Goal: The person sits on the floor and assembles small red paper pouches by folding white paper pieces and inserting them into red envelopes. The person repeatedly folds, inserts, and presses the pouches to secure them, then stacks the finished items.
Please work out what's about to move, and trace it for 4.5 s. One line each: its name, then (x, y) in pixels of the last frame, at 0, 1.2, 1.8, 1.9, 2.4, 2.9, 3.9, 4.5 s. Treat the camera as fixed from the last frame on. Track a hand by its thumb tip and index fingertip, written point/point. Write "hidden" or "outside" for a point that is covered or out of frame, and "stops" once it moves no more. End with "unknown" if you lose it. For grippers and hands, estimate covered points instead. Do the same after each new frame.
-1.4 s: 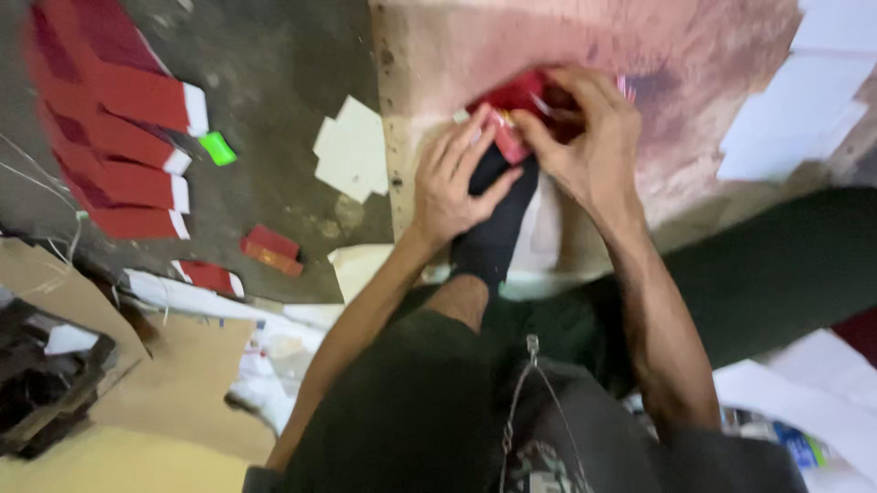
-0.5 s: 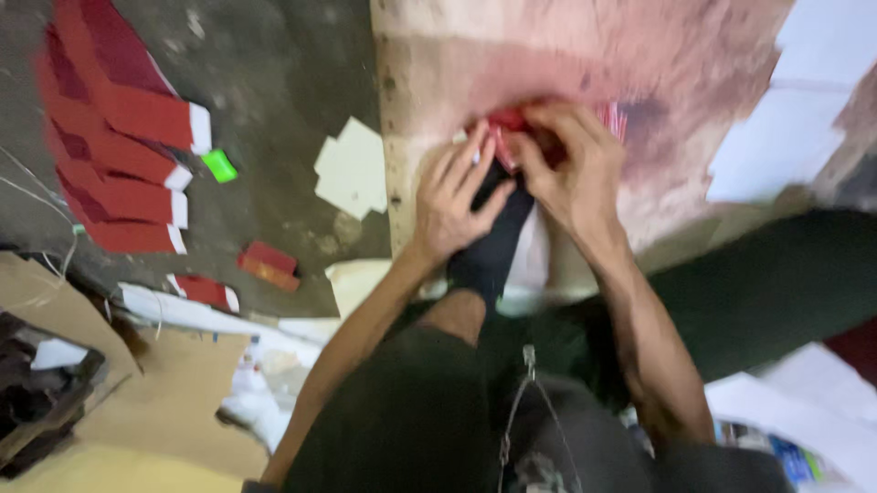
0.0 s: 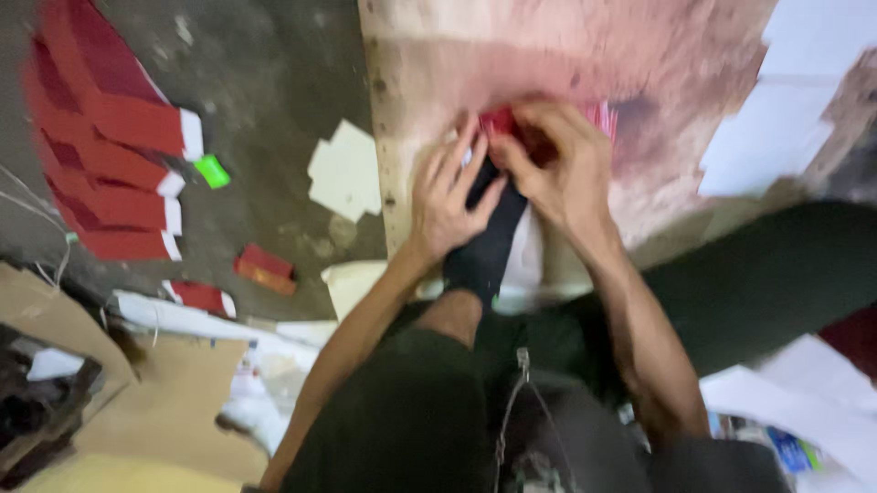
stack of folded red paper pouches: (521, 133) (576, 133) (597, 141) stops
bunch of red and white paper blanks: hidden hidden outside outside outside (545, 186) (571, 159) (560, 153)
left hand: (501, 178)/(483, 134) (571, 221)/(595, 148) outside outside outside (539, 197)/(531, 155) (510, 167)/(542, 131) (505, 159)/(541, 124)
right hand: (511, 130)/(528, 101) (605, 152)/(617, 130) (716, 139)/(742, 111) (712, 138)/(736, 112) (669, 141)/(684, 113) (558, 197)/(564, 192) (548, 174)/(563, 174) (602, 216)/(616, 172)

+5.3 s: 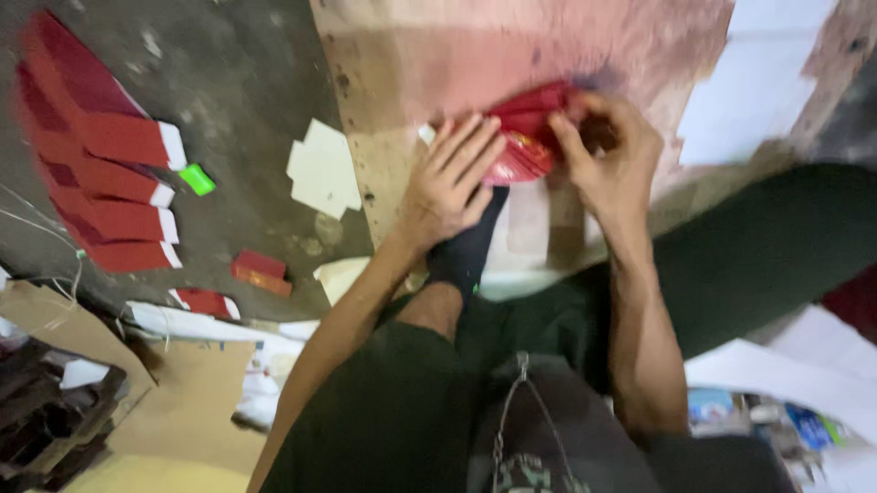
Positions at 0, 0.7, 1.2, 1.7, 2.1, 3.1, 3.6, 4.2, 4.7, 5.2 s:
left hand: (488, 185)/(501, 137) (489, 192)/(501, 147) (493, 180)/(497, 129) (488, 179)/(504, 141) (485, 176)/(495, 129) (489, 171)/(489, 135) (501, 172)/(506, 111) (504, 167)/(508, 110) (499, 175)/(497, 122) (491, 186)/(495, 141)
right hand: (558, 120)/(574, 105) (547, 153)/(564, 143) (553, 136)/(562, 117) (537, 134)/(572, 106) (544, 121)/(570, 92) (547, 133)/(569, 111) (559, 117)/(582, 95) (561, 101)/(576, 74) (532, 140)/(550, 133) (543, 128)/(564, 107)

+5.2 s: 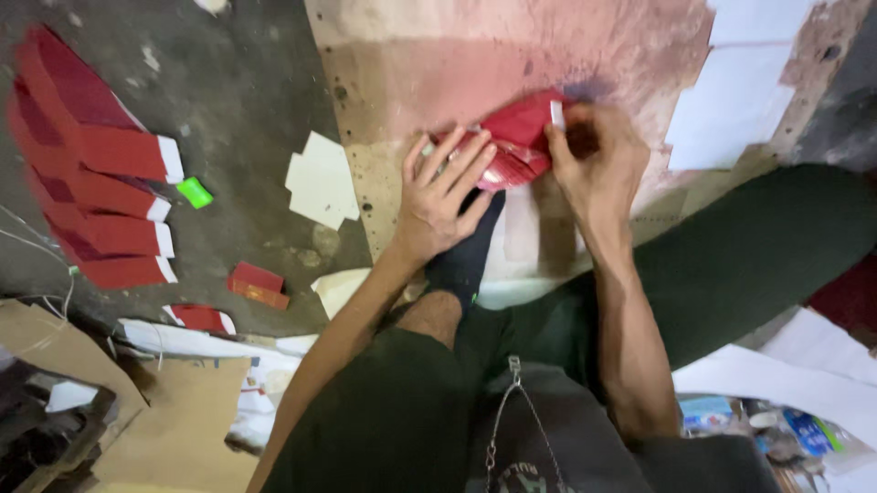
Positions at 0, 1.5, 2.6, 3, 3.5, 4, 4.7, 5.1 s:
bunch of red and white paper blanks: (517, 140) (501, 132) (502, 147) (501, 152) (498, 151) (493, 145) stops
left hand: (487, 188)/(490, 144) (491, 185)/(482, 133) (488, 191)/(480, 139) (487, 191)/(477, 141) (487, 190)/(472, 137) (486, 186)/(470, 131) (484, 181)/(466, 126) (481, 182)/(461, 128)
right hand: (537, 131)/(557, 109) (525, 134)/(541, 109) (518, 140)/(535, 117) (514, 135)/(531, 116) (512, 133)/(527, 110) (512, 135)/(528, 111) (507, 126)/(522, 103) (502, 113)/(513, 93)

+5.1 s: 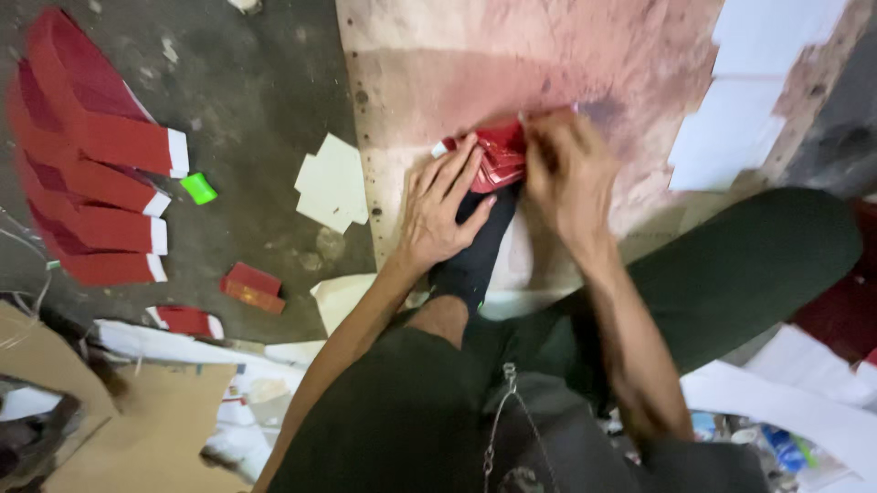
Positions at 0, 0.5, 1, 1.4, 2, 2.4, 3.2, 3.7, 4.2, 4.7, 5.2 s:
stack of folded red paper pouches: hidden hidden hidden hidden hidden hidden hidden (514, 130) (522, 148) (557, 146) (497, 169)
bunch of red and white paper blanks: (499, 153) (493, 158) (495, 167) (476, 150) (493, 137) (495, 125) (470, 131) hidden hidden hidden hidden
left hand: (487, 191)/(472, 138) (483, 194)/(466, 142) (485, 206)/(471, 156) (476, 195)/(461, 150) (475, 177)/(461, 132) (472, 184)/(463, 147) (459, 169)/(447, 132) (495, 190)/(499, 129) (511, 186)/(500, 131) (526, 145)/(526, 119) (508, 172)/(518, 157)
right hand: (514, 126)/(526, 108) (506, 134)/(517, 117) (502, 151)/(516, 132) (492, 140)/(504, 122) (483, 138)/(492, 120) (488, 140)/(500, 111) (482, 128)/(493, 98) (514, 154)/(516, 127) (555, 139)/(572, 129) (566, 154)/(618, 103) (552, 148)/(560, 122)

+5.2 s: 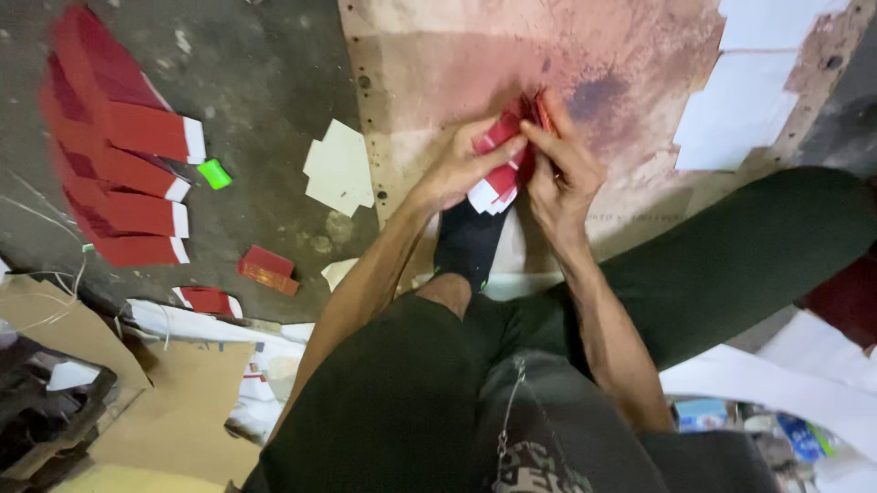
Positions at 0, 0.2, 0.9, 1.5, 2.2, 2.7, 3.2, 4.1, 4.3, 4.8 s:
stack of folded red paper pouches: (508, 151) (515, 145) (516, 146) (513, 123) (525, 111) (538, 111) (527, 102) (540, 155) (524, 129) (534, 127)
left hand: (520, 154)/(531, 139) (527, 159)/(536, 137) (517, 167)/(528, 86) (508, 129)/(510, 97) (510, 101)/(509, 84) (506, 106)/(510, 98) (516, 108)/(504, 72) (527, 181)/(523, 146) (508, 154)/(510, 126) (511, 163)/(522, 142)
right hand: (564, 128)/(572, 100) (574, 128)/(580, 93) (516, 150)/(571, 78) (506, 168)/(551, 94) (532, 149)/(555, 106) (521, 149)/(569, 87) (532, 150)/(565, 76) (636, 96)/(587, 123) (571, 116)/(563, 94) (548, 132)/(590, 81)

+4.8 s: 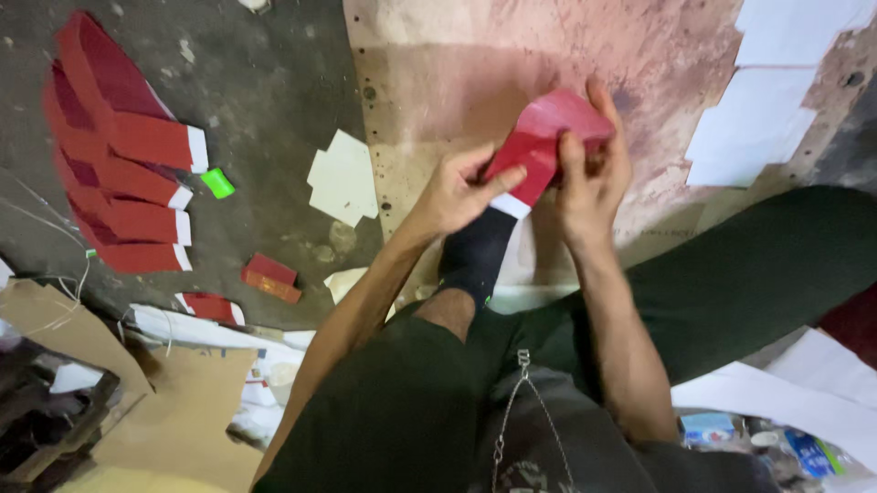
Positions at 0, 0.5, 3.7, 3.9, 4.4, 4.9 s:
stack of folded red paper pouches: (541, 145) (509, 156) (164, 43) stops
stack of folded red paper pouches: hidden hidden hidden (701, 146) (573, 160) (597, 127)
left hand: (516, 177)/(527, 154) (494, 174)/(507, 166) (577, 106)/(590, 39) (667, 167)/(678, 95) (556, 174)/(567, 122) (567, 149)/(579, 116)

